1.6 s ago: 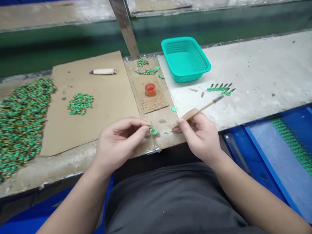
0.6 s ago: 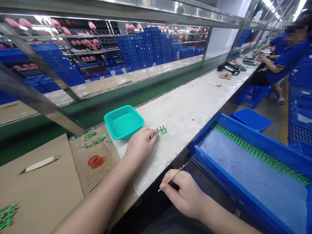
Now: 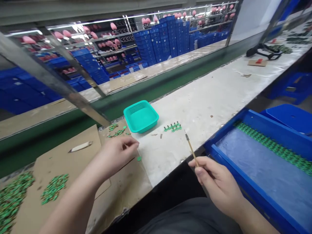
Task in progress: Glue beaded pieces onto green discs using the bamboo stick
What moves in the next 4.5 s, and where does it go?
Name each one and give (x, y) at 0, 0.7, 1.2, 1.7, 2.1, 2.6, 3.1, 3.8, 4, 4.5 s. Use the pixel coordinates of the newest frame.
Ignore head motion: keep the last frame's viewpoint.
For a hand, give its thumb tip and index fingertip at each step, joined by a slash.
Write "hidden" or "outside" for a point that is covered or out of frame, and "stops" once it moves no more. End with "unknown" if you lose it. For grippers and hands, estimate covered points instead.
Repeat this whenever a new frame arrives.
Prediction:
bamboo glue stick: (195, 158) (154, 166) (115, 137) (109, 142) (109, 142) (109, 143) (117, 155) (122, 177) (122, 177) (114, 167)
green disc: (139, 158) (121, 187) (117, 190) (120, 190) stops
left hand: (140, 144)/(138, 149) (113, 192)/(118, 191) (108, 210)/(120, 195) (112, 207)/(121, 197) (112, 209)/(121, 198) (110, 209)/(121, 195) (111, 209)/(121, 194) (114, 209)/(123, 194) stops
right hand: (195, 167)/(189, 166) (158, 158)/(152, 164) (106, 142)/(113, 143) (103, 147)/(110, 152) (103, 147)/(110, 151) (102, 149)/(107, 154) (109, 161)/(115, 166) (112, 185)/(114, 189) (112, 186)/(114, 189) (106, 176)/(108, 180)

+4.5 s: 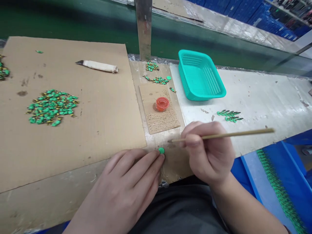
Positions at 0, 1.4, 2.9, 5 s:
bamboo glue stick: (222, 135) (186, 100) (200, 150) (182, 201)
left hand: (156, 172)/(165, 159) (155, 173)/(163, 160) (157, 175)/(166, 159) (77, 191)/(85, 186)
right hand: (187, 138)/(187, 145) (167, 105)/(171, 118) (172, 153)/(176, 160) (167, 195)/(155, 187)

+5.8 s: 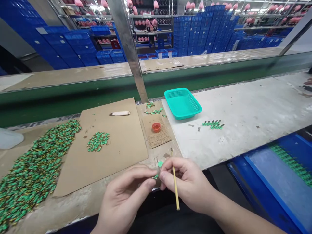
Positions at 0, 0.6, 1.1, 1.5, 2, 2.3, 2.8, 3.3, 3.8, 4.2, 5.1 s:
bamboo glue stick: (175, 182) (180, 145) (181, 145) (182, 150) (186, 147) (187, 146) (180, 147) (176, 144) (176, 145) (180, 144) (170, 158)
green and gold beaded piece: (156, 177) (157, 161) (160, 161) (161, 161) (161, 161) (160, 160) (160, 161) stops
left hand: (152, 178)/(155, 177) (158, 161)/(156, 164) (158, 162)/(159, 164) (159, 164)/(161, 164) (158, 163)/(159, 163) (158, 161)/(158, 162) (157, 161)/(157, 162) (157, 163)/(158, 162) (156, 164)/(158, 163) (158, 165)/(160, 164) (159, 165)/(162, 166)
right hand: (157, 177)/(160, 180) (178, 154)/(177, 138) (176, 151)/(173, 156) (174, 156)/(174, 162) (176, 157)/(175, 161) (176, 156)/(176, 162) (166, 159)/(170, 167) (162, 158)/(166, 166) (161, 158)/(167, 167) (165, 157)/(171, 166) (161, 161)/(162, 169)

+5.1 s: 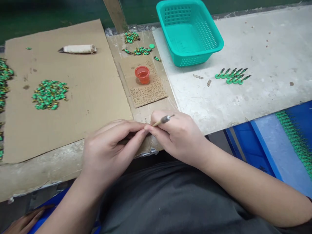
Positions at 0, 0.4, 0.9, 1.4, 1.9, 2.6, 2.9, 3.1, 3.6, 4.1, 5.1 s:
bamboo glue stick: (160, 122) (174, 95) (166, 111) (158, 119) (200, 101) (179, 102) (165, 106) (165, 107) (169, 108) (203, 101) (200, 106)
green disc: (151, 126) (152, 126) (150, 129) (148, 131) (146, 134) (150, 133) (151, 133) (151, 133) (151, 133) (149, 136) (153, 145)
green and gold beaded piece: (149, 125) (150, 125) (147, 126) (145, 127) (143, 128) (147, 132) (148, 133) (149, 132) (149, 132) (145, 130) (149, 138)
left hand: (144, 130)/(148, 131) (145, 127)/(148, 128) (147, 127)/(149, 130) (145, 128)/(151, 131) (142, 124)/(140, 131) (145, 136)/(150, 131) (146, 134)/(145, 136) (146, 134)/(143, 139) (145, 134)/(147, 135) (145, 126)/(144, 129) (152, 128)/(146, 140)
right hand: (146, 126)/(148, 135) (151, 118)/(159, 126) (146, 126)/(149, 132) (144, 128)/(149, 136) (170, 116)/(177, 121) (153, 126)/(158, 134) (146, 128)/(148, 135) (145, 129)/(148, 134) (149, 125)/(155, 133) (176, 116)/(181, 123) (174, 119)/(176, 128)

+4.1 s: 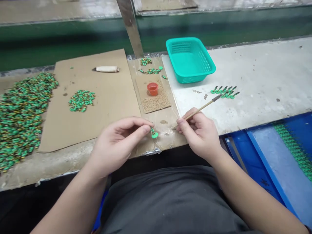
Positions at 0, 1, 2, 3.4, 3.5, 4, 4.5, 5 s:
bamboo glue stick: (199, 110) (196, 113) (185, 112) (209, 109) (208, 111) (205, 116) (224, 125) (256, 132)
green disc: (155, 135) (159, 139) (165, 132) (163, 131) (164, 131) (167, 145) (185, 119) (219, 93)
green and gold beaded piece: (153, 131) (156, 134) (164, 131) (163, 128) (163, 129) (164, 137) (183, 115) (221, 87)
left hand: (153, 126)/(151, 129) (159, 125)/(154, 135) (160, 132)/(162, 133) (156, 132)/(163, 126) (161, 132)/(164, 127) (169, 130)/(164, 137) (189, 113)/(178, 118) (222, 86)/(216, 91)
right hand: (177, 121)/(181, 126) (176, 122)/(177, 130) (165, 129)/(169, 135) (186, 118)/(189, 123) (186, 120)/(189, 125) (186, 122)/(187, 130) (205, 127)/(203, 134) (242, 129)/(237, 137)

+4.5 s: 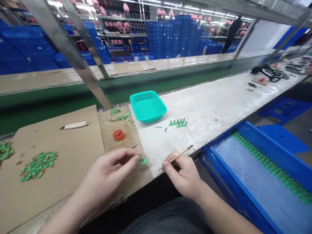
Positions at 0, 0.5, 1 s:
bamboo glue stick: (176, 157) (203, 155) (205, 151)
green disc: (144, 161) (175, 127) hidden
green and gold beaded piece: (141, 158) (175, 122) hidden
left hand: (142, 157)/(140, 161) (174, 123)/(174, 126) (165, 114)/(164, 117)
right hand: (162, 163)/(163, 170) (192, 156)/(191, 163) (196, 154)/(192, 159)

